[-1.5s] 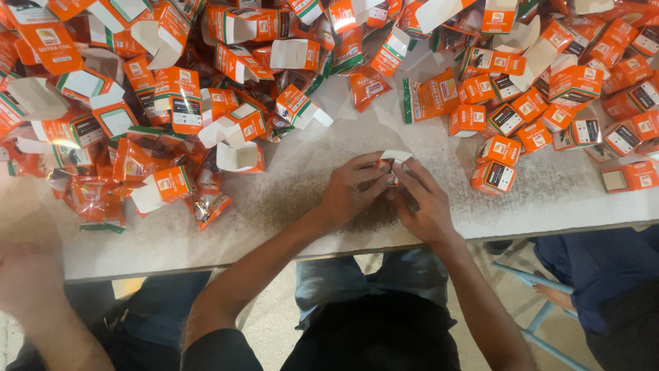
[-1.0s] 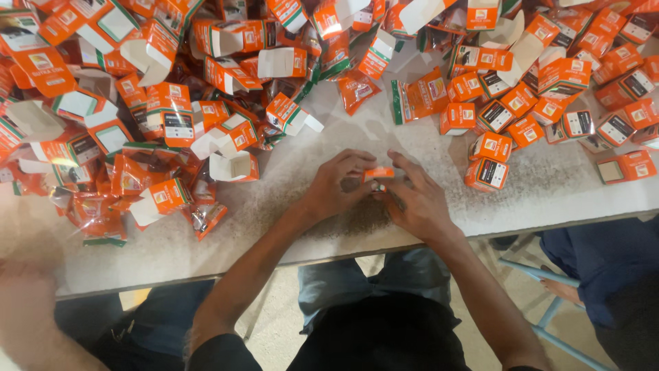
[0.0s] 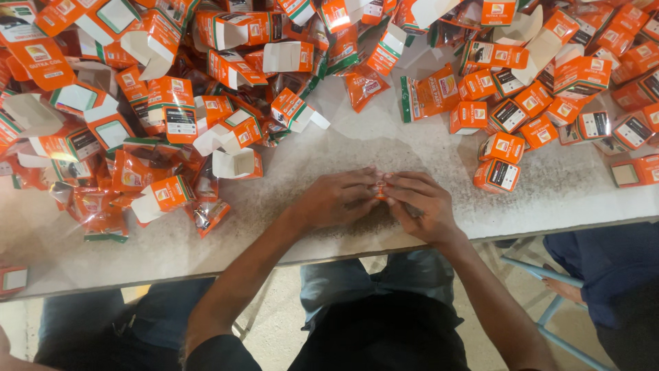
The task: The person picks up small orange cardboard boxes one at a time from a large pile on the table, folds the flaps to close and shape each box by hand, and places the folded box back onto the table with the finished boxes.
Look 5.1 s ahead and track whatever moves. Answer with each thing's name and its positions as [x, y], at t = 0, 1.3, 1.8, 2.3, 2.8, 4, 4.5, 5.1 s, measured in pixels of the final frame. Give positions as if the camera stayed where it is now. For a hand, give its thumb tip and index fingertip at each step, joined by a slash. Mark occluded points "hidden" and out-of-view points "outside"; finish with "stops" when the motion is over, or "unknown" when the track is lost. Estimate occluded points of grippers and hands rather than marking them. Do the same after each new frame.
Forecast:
small orange cardboard box: [380, 189] [382, 196] [438, 171] [487, 138] stops
small orange cardboard box: [387, 50] [387, 50] [387, 50] [387, 50] [398, 34] [388, 184] [391, 175] [391, 173]
orange plastic packet with green edge: [429, 95] [429, 95] [429, 95] [409, 146] [401, 197] [397, 181] [390, 180] hidden
left hand: [371, 204]/[374, 193] [376, 225]/[371, 209] [393, 147]/[406, 122] [402, 174]/[399, 160] [404, 51]/outside [396, 207]/[395, 167] [386, 193]/[376, 163] [369, 198]/[385, 174]
right hand: [389, 198]/[385, 187] [394, 213]/[387, 205] [430, 185]/[437, 176] [397, 178]/[397, 148] [395, 211]/[393, 187] [401, 182]/[409, 174] [381, 201]/[399, 168] [396, 196]/[392, 174]

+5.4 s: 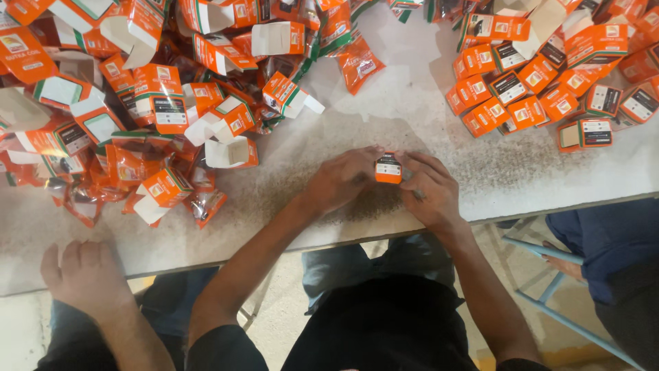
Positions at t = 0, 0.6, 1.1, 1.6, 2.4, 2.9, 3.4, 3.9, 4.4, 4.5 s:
small orange cardboard box: [388, 168] [387, 166] [399, 161] [458, 127] stops
small orange cardboard box: [285, 95] [285, 95] [285, 95] [308, 130] [373, 173] [372, 182] [372, 176] [375, 170] stops
orange plastic packet with green edge: [358, 63] [358, 63] [358, 63] [345, 47] [398, 170] [388, 179] hidden hidden hidden hidden
left hand: [374, 182]/[379, 167] [378, 182]/[381, 172] [352, 162]/[370, 144] [328, 142]/[310, 111] [378, 195]/[374, 134] [383, 205]/[389, 144] [386, 197]/[386, 145] [383, 195]/[371, 143] [371, 190]/[373, 166] [372, 191]/[376, 168]
right hand: [403, 179]/[407, 183] [394, 177]/[394, 168] [399, 172]/[404, 164] [332, 69]/[322, 19] [391, 179]/[410, 165] [374, 213]/[382, 172] [381, 174]/[383, 166] [368, 210]/[380, 166] [378, 193]/[383, 172] [380, 192]/[382, 174]

